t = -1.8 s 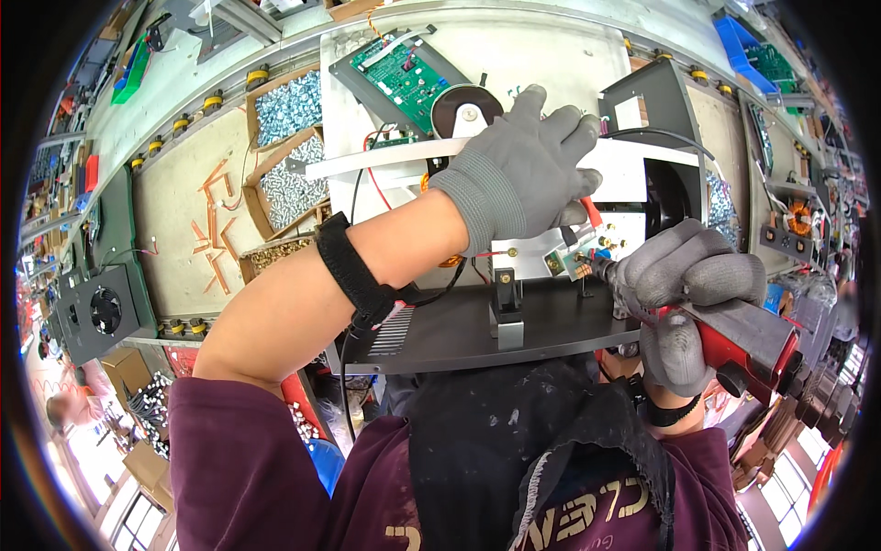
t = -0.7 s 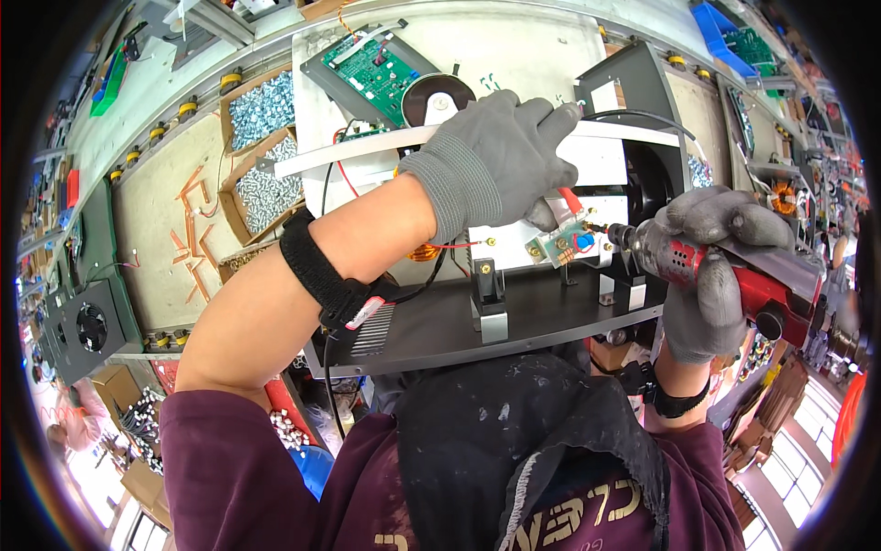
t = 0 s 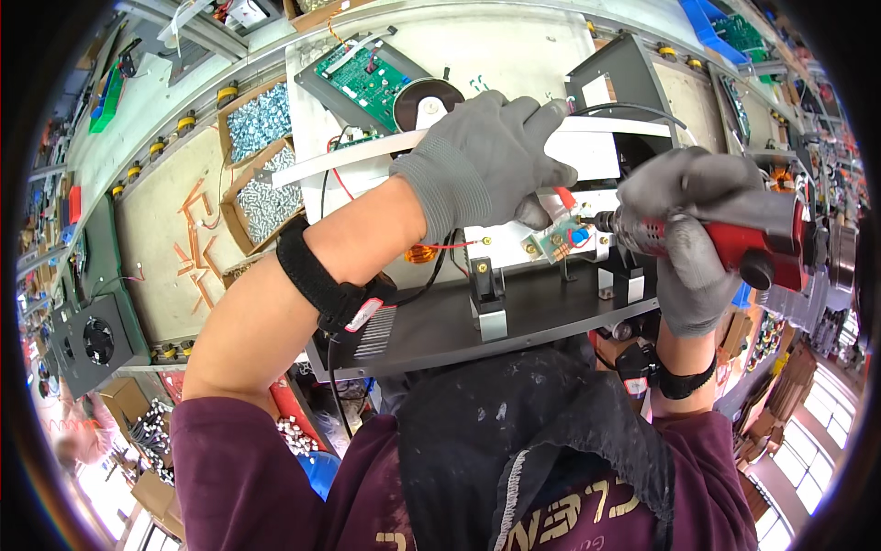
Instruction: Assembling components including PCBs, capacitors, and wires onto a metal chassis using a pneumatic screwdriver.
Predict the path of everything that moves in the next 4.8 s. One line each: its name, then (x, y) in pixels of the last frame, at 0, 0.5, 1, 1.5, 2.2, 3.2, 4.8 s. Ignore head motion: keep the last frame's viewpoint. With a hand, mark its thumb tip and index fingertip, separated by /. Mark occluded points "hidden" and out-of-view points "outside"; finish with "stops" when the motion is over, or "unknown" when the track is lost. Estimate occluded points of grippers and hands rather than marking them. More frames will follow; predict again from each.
red pneumatic screwdriver: (723, 234) (724, 279) (722, 281) (810, 304) hidden (749, 363) (239, 480)
left hand: (532, 213)/(562, 174) (529, 206)/(555, 171) (539, 194)/(568, 175) (607, 204)/(636, 170) (367, 144)/(347, 134) (326, 132)/(331, 131) (258, 364)/(270, 358)
right hand: (670, 212)/(689, 184) (702, 314)/(734, 229) (637, 278)/(670, 256) (819, 305)/(835, 273) (683, 296)/(689, 290) (779, 354)/(788, 334) (259, 548)/(200, 522)

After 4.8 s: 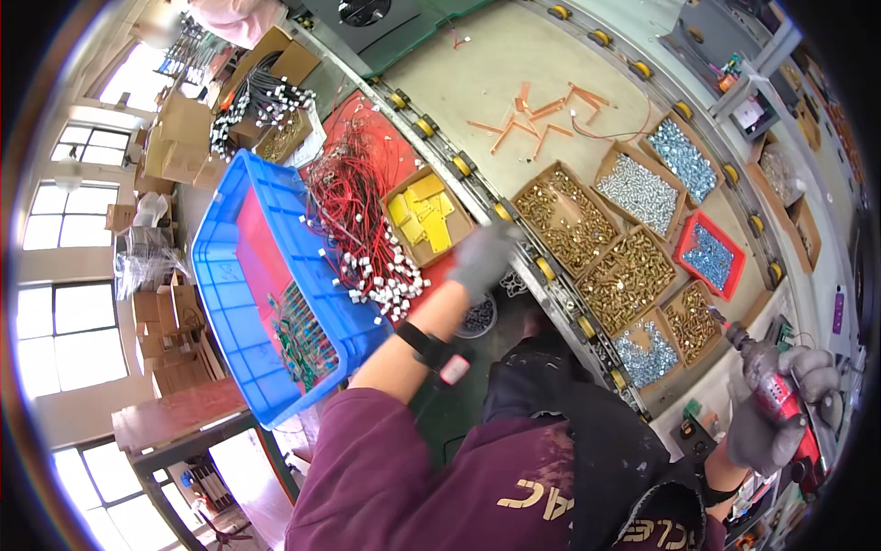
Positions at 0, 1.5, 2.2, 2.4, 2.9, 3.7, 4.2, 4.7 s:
red pneumatic screwdriver: (776, 393) hidden outside outside hidden hidden hidden hidden
small yellow plate: hidden hidden hidden (635, 210) (748, 498) (744, 491) (746, 491) (752, 491)
left hand: (545, 249)/(542, 256) (439, 256)/(431, 251) (446, 205)/(437, 198) (630, 210)/(610, 200) (762, 503)/(759, 493) (745, 495)/(758, 483) (751, 492)/(760, 482) (761, 491)/(764, 482)

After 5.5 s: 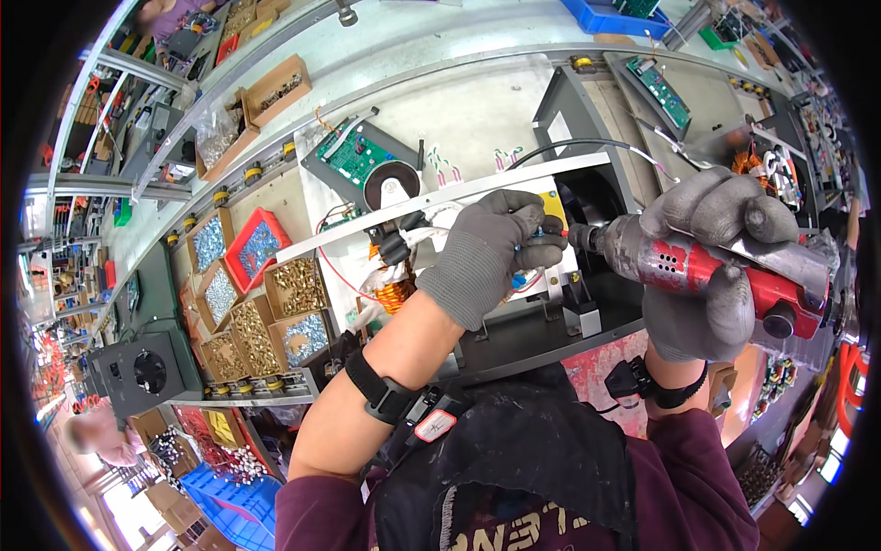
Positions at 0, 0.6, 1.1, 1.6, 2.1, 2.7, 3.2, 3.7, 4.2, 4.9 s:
red pneumatic screwdriver: (709, 270) (717, 271) (712, 264) (706, 267) (658, 236) (629, 224) (635, 214) (689, 278) (663, 227) (659, 210)
left hand: (537, 203)/(542, 205) (531, 201)/(547, 222) (530, 189)/(544, 223) (529, 182)/(547, 229) (478, 178)/(508, 219) (496, 215)/(510, 215) (490, 206)/(507, 224) (515, 189)/(526, 241) (506, 221)/(519, 211) (492, 205)/(506, 226)
right hand: (723, 305)/(750, 207) (747, 295)/(774, 199) (737, 296)/(766, 189) (719, 311)/(763, 200) (635, 234)/(658, 178) (571, 211)/(591, 178) (589, 211)/(603, 160) (712, 286)/(730, 193) (627, 209)/(652, 170) (614, 200)/(634, 156)

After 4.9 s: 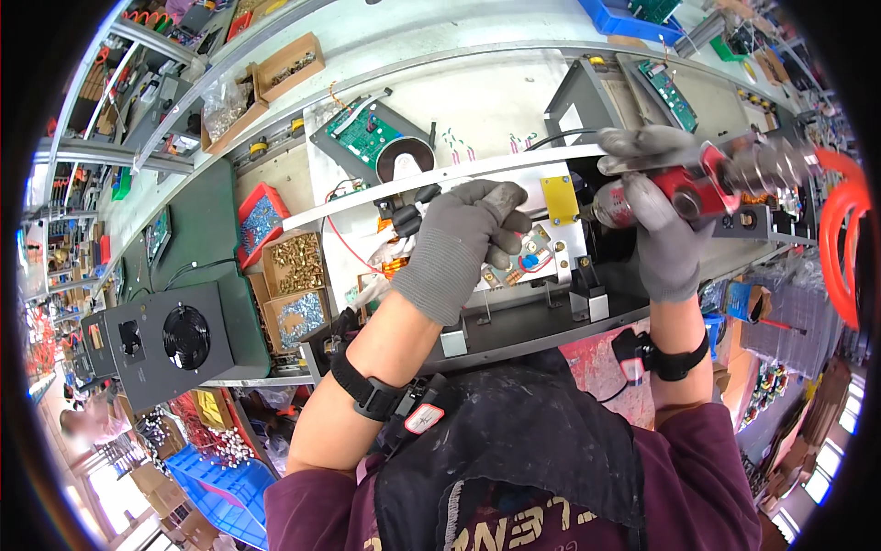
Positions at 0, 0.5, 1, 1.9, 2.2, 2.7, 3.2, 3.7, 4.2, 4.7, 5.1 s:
red pneumatic screwdriver: (674, 191) (700, 258) (672, 169) (652, 145) (665, 157) (655, 135) (664, 167) (660, 211) (659, 191) (651, 200) (687, 246)
left hand: (509, 181)/(521, 204) (521, 185)/(538, 229) (508, 183)/(533, 228) (507, 242)/(526, 216) (511, 232)/(529, 218) (510, 232)/(529, 218) (405, 260)/(427, 241) (284, 287)/(302, 273) (360, 214)/(363, 204) (398, 212)/(386, 190) (418, 210)/(394, 186)
right hand: (633, 180)/(653, 140) (720, 264)/(737, 178) (632, 142)/(658, 92) (592, 127)/(611, 85) (620, 131)/(641, 93) (604, 115)/(620, 90) (635, 144)/(644, 100) (619, 205)/(639, 159) (623, 162)/(644, 131) (586, 216)/(594, 167) (697, 262)/(707, 175)

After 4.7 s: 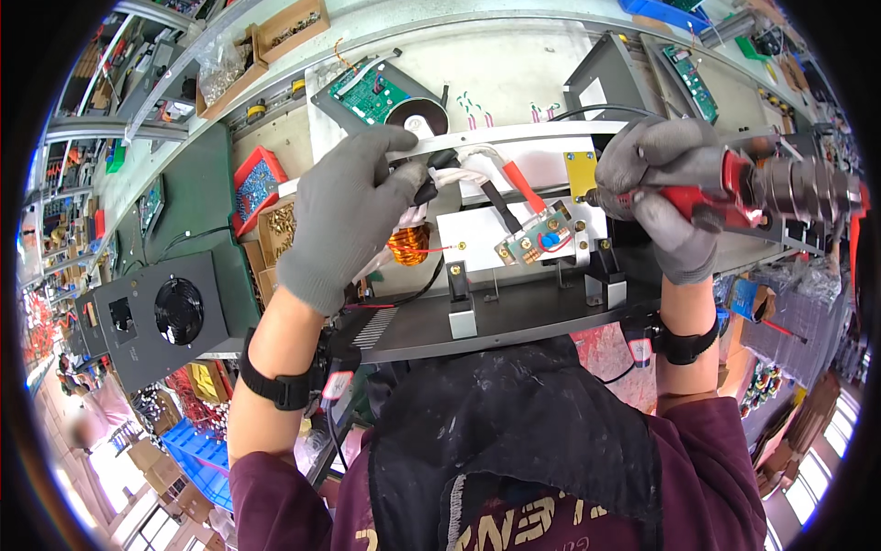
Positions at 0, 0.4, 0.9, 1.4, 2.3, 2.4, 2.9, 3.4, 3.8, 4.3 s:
red pneumatic screwdriver: (688, 190) (726, 250) (660, 366) (612, 376) (589, 383) (596, 380) (585, 375) (571, 369) (604, 384) (607, 395)
metal chassis with copper coil and wiring: (479, 241) (479, 241) (479, 241) (479, 241) (586, 225) (620, 216) (668, 208) stops
dark metal chassis with fan panel: (162, 315) (162, 315) (162, 315) (162, 315) (162, 315) (162, 315) (162, 315) (163, 316) (175, 299) (194, 279)
white work pallet: (468, 158) (468, 158) (468, 158) (468, 158) (531, 149) (559, 147) (599, 154) stops
green work pallet: (190, 237) (190, 237) (190, 237) (190, 237) (190, 237) (190, 237) (190, 237) (187, 231) (192, 226) (226, 209)
left hand: (414, 177)/(400, 153) (433, 177)/(408, 149) (309, 161)/(307, 154) (327, 318)/(329, 319) (425, 265)/(414, 260) (452, 260)/(436, 254) (353, 269)/(357, 271) (260, 280)/(245, 264) (262, 303)/(249, 285) (297, 287)/(276, 271)
right hand: (631, 201)/(648, 150) (746, 269)/(763, 180) (645, 353)/(665, 348) (601, 382)/(625, 377) (586, 391)/(602, 388) (595, 390)/(610, 386) (615, 366)/(627, 359) (553, 372)/(577, 359) (560, 385)/(577, 375) (694, 382)/(702, 378)

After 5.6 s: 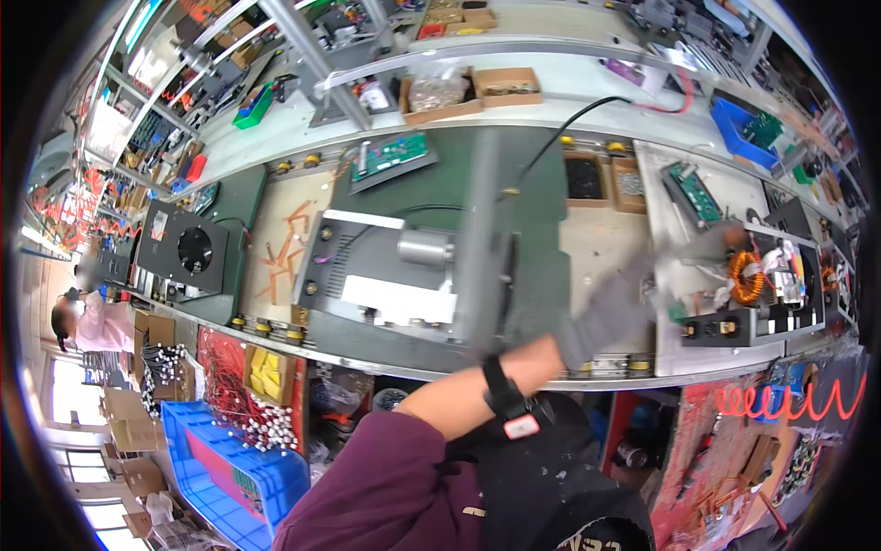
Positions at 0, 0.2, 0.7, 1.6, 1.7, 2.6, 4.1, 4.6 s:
dark metal chassis with fan panel: (420, 275) (398, 278) (373, 275) (384, 273) (385, 274) (461, 267) stops
long red-handled brush: hidden hidden (198, 249) (308, 246) (309, 244) hidden (826, 407) (826, 407)
left hand: (666, 297)/(665, 244) (592, 425)/(628, 396) (327, 286)/(333, 272) (327, 276)/(321, 269) (327, 276)/(321, 269) (378, 294)/(365, 277) (444, 407)/(430, 382) (575, 399)/(573, 383)

